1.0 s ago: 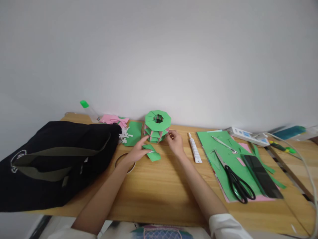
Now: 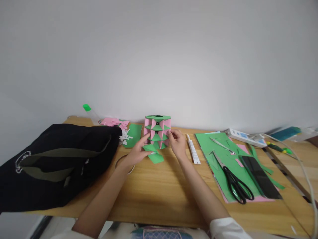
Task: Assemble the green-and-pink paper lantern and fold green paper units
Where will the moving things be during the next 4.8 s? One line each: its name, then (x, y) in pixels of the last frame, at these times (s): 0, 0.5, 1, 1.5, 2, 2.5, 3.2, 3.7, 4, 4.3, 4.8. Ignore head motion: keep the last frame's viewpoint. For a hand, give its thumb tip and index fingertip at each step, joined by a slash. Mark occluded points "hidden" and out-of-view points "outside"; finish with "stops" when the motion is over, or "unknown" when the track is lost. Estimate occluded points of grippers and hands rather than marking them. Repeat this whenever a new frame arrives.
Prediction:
green-and-pink paper lantern: (158, 131) (159, 133) (156, 125) (153, 126) (153, 126) (154, 127) (154, 120) stops
folded green paper unit: (154, 155) (154, 157) (152, 148) (153, 152) (155, 150) (154, 153) (147, 150) (167, 130) (168, 132) (169, 133) (171, 134)
left hand: (154, 152)/(152, 133) (154, 153)/(152, 134) (152, 146)/(149, 129) (153, 148)/(150, 135) (155, 145)/(153, 135) (155, 148)/(153, 138) (150, 149)/(151, 139) (169, 129)/(165, 119) (170, 132)/(168, 122) (173, 136)/(170, 122) (171, 132)/(170, 124)
right hand: (168, 131)/(166, 133) (170, 132)/(167, 134) (167, 129)/(164, 129) (161, 133)/(162, 133) (160, 133)/(160, 132) (161, 134)/(161, 133) (169, 138)/(166, 139) (177, 126)/(170, 131) (175, 131)/(173, 131) stops

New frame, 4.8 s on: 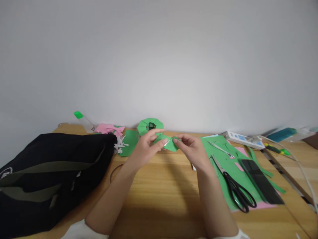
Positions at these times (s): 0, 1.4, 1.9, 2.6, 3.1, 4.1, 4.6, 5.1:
folded green paper unit: (168, 143) (170, 143) (164, 138) (165, 141) stops
left hand: (168, 141)/(166, 132) (169, 145)/(166, 132) (164, 141)/(161, 129) (164, 144)/(165, 132) (166, 144)/(164, 130) (166, 142)/(167, 132) stops
right hand: (173, 139)/(171, 140) (172, 142)/(173, 146) (169, 144)/(169, 150) (169, 146)/(171, 153) (171, 148)/(171, 153) (171, 144)/(174, 151) stops

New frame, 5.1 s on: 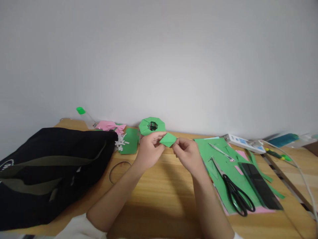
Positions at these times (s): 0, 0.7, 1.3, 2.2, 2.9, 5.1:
folded green paper unit: (168, 140) (167, 139) (167, 140) (167, 142) (167, 141) (102, 214)
left hand: (168, 142)/(169, 134) (169, 143)/(168, 134) (168, 146)/(168, 136) (167, 147)/(167, 135) (165, 148)/(167, 135) (94, 218)/(102, 201)
right hand: (173, 145)/(176, 153) (175, 146)/(173, 151) (174, 148)/(176, 154) (171, 149)/(175, 156) (173, 148)/(172, 153) (116, 134)/(120, 133)

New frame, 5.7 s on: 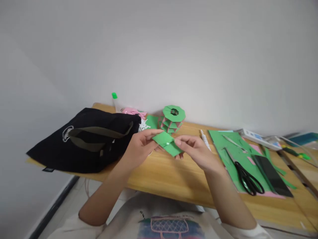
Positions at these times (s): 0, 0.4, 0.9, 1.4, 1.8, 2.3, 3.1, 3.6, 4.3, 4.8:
folded green paper unit: (168, 144) (193, 137) (193, 136) (194, 141) (196, 137) (200, 135) (200, 142) (197, 142) (172, 173) (177, 169)
B-7000 glue tube: (205, 140) (205, 140) (205, 140) (205, 140) (205, 140) (205, 140) (205, 140) (205, 140) (206, 144) (201, 155)
small white glue cap: (202, 131) (202, 131) (202, 131) (202, 131) (202, 131) (202, 131) (202, 131) (202, 131) (203, 132) (185, 144)
left hand: (164, 141)/(164, 132) (187, 122)/(196, 117) (199, 119)/(200, 122) (201, 125)/(204, 125) (203, 127)/(201, 125) (202, 124)/(204, 125) (204, 128)/(204, 127) (200, 127)/(202, 130) (177, 163)/(176, 167) (183, 157)/(184, 159)
right hand: (175, 141)/(173, 148) (206, 137)/(202, 130) (210, 130)/(210, 126) (206, 128)/(203, 128) (207, 127)/(207, 131) (211, 125)/(209, 124) (213, 127)/(209, 123) (205, 129)/(205, 129) (207, 143)/(210, 141) (203, 156)/(199, 153)

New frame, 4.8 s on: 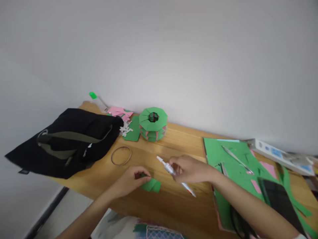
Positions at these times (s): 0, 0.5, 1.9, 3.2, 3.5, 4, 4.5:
folded green paper unit: (151, 185) (166, 176) stops
B-7000 glue tube: (176, 176) (118, 167) outside outside outside outside outside
small white glue cap: (160, 159) (101, 146) (143, 178) (160, 197) (160, 199) (154, 204) (150, 185)
right hand: (177, 179)/(173, 174) (111, 169)/(106, 162) outside/(147, 234) outside outside outside outside/(161, 213)

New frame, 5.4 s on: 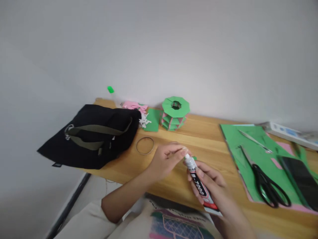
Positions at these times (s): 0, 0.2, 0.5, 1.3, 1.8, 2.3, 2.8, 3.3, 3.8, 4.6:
B-7000 glue tube: (200, 186) (171, 166) (143, 142) (117, 134) (98, 130) hidden hidden hidden hidden hidden
small white glue cap: (186, 153) (159, 141) (132, 126) (119, 120) hidden hidden hidden hidden hidden hidden
black tote bag: (92, 136) (92, 136) (91, 136) (92, 136) (94, 136) (88, 135) (86, 135) (88, 134) (86, 134) (89, 136)
left hand: (188, 150)/(195, 157) (154, 142)/(159, 137) (80, 133)/(78, 130) (95, 132)/(100, 127) (73, 128)/(80, 116) (93, 129)/(93, 114) (99, 131)/(99, 123) (77, 123)/(82, 117) (94, 128)/(98, 122) (120, 165)/(122, 150)
right hand: (193, 170)/(184, 167) (166, 154)/(162, 156) (134, 132)/(137, 134) (113, 125)/(115, 126) (93, 121)/(93, 124) (90, 122)/(91, 121) (98, 122)/(98, 121) unknown

